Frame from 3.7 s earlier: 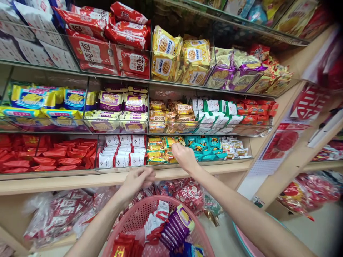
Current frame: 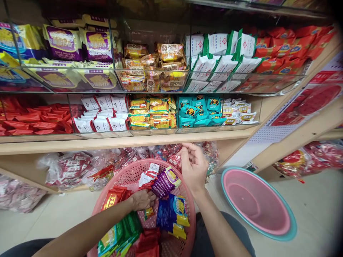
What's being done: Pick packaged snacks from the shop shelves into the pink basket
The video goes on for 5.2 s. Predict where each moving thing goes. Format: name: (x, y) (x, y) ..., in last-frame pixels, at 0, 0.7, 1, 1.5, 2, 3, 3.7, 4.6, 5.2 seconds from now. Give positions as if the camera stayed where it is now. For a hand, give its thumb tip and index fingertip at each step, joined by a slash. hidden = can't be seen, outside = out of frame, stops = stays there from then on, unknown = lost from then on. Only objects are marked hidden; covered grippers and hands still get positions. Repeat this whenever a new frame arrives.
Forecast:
small yellow-green snack packet: (148, 211) (150, 196) (144, 204) stops
small yellow-green snack packet: hidden hidden hidden hidden (157, 110) hidden (146, 196) (142, 199) (142, 199)
left hand: (151, 203)/(152, 203) (146, 199)/(145, 201) (147, 191)/(141, 191) (151, 114)/(153, 104) (161, 114)/(161, 103) unknown
right hand: (184, 150)/(182, 145) (182, 150)/(180, 145) (182, 151)/(180, 146) (177, 151)/(173, 147) (177, 151)/(173, 147) (180, 151)/(178, 147) (181, 150)/(178, 146) (166, 101)/(167, 100) (167, 99)/(165, 101)

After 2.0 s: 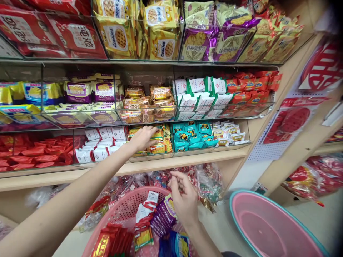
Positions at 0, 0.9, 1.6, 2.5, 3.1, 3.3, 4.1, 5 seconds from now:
small yellow-green snack packet: (154, 137) hidden (145, 234) (139, 240) stops
small yellow-green snack packet: hidden hidden hidden (155, 130) (153, 130) (153, 130) (113, 204) (137, 215)
right hand: (174, 179)/(170, 174) (176, 178)/(174, 174) (177, 178)/(174, 173) (162, 130)/(162, 128) (163, 128)/(161, 129) (165, 127)/(164, 128) (144, 222)/(131, 216) (144, 222)/(144, 208)

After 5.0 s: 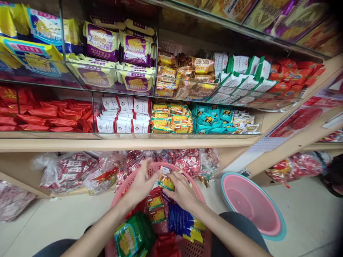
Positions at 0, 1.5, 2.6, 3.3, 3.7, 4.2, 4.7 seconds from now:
small yellow-green snack packet: (167, 183) (153, 203) (153, 203) (153, 203) (153, 203) hidden hidden
small yellow-green snack packet: hidden (168, 117) (166, 126) (157, 169) (158, 188) (153, 202) (154, 201)
left hand: (161, 169)/(155, 159) (139, 150)/(134, 142) (156, 153)/(156, 148) (163, 170)/(164, 171) (159, 176)/(161, 175) (152, 169)/(151, 164) (151, 169)/(151, 164)
right hand: (165, 190)/(164, 179) (162, 120)/(162, 109) (168, 137)/(171, 121) (163, 182)/(163, 158) (163, 194)/(157, 179) (160, 224)/(158, 209) (158, 212)/(155, 205)

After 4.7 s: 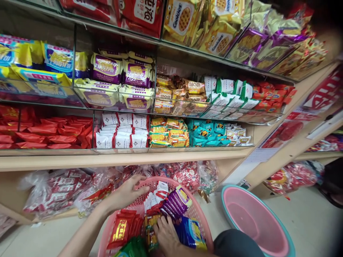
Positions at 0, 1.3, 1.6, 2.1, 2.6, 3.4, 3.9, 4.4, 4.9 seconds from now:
small yellow-green snack packet: hidden hidden hidden (174, 122) (173, 124) (156, 165) (158, 193) (160, 207) (162, 194)
left hand: (150, 186)/(149, 180) (152, 189)/(152, 182) (152, 189)/(151, 180) (153, 190)/(152, 181) (154, 190)/(153, 181) (160, 174)/(157, 165) (164, 188)/(164, 188) (168, 206)/(164, 200) (166, 197)/(164, 188)
right hand: (156, 235)/(154, 227) (173, 124)/(170, 120) (173, 124)/(170, 119) (179, 124)/(175, 120) (178, 129)/(172, 123) (157, 175)/(162, 159) (169, 186)/(171, 170) (163, 192)/(161, 190) (168, 185)/(169, 190)

